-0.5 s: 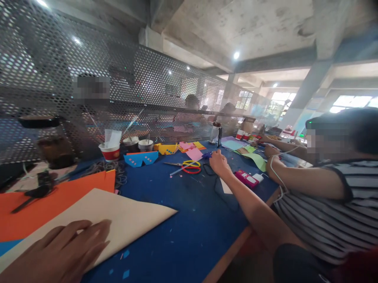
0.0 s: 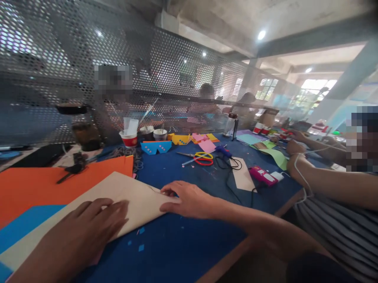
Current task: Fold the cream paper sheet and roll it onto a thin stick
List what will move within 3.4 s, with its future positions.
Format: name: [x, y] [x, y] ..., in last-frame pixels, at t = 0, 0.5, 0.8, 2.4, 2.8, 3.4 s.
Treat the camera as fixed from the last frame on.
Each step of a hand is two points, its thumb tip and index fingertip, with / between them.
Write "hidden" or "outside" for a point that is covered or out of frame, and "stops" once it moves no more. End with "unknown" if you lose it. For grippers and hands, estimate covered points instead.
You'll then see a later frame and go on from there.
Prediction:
cream paper sheet: [115, 200] [132, 212] [131, 219] [133, 212] [131, 213] [132, 216]
right hand: [159, 210]/[160, 194] [178, 200]/[171, 189] [179, 200]/[174, 191] [189, 198]/[193, 199] stops

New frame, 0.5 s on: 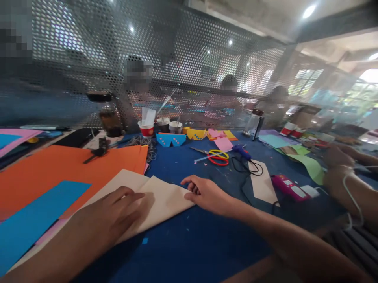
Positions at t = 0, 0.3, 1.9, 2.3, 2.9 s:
left hand: [129, 215]/[148, 206] [133, 206]/[140, 198] unknown
right hand: [186, 197]/[181, 185] [188, 198]/[183, 187] [198, 197]/[203, 199] stops

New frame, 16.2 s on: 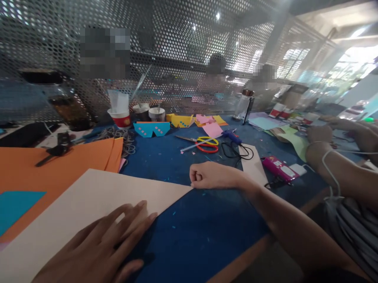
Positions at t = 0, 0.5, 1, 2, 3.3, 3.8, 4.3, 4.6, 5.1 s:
right hand: [197, 186]/[194, 185] [190, 180]/[194, 181] [185, 190]/[191, 184] [157, 211]/[161, 170] [172, 202]/[166, 173] [179, 196]/[170, 171] [189, 188]/[176, 169] [194, 184]/[180, 168] [195, 183]/[181, 169]

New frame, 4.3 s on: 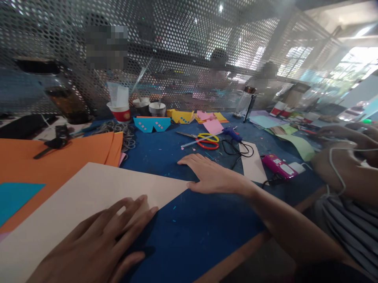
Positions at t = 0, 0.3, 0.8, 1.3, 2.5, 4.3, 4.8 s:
cream paper sheet: [102, 197] [103, 196] [101, 198] [90, 205] [93, 203] [97, 208] [103, 206]
left hand: [140, 246]/[154, 212] [140, 244]/[153, 211] [142, 243]/[155, 210] [149, 244]/[158, 210] [134, 248]/[150, 217] outside/[97, 250] unknown
right hand: [189, 183]/[176, 165] [195, 180]/[181, 163] [195, 179]/[181, 165] [173, 191]/[168, 181] [170, 197]/[167, 181] [172, 194]/[170, 181] [180, 178]/[186, 179]

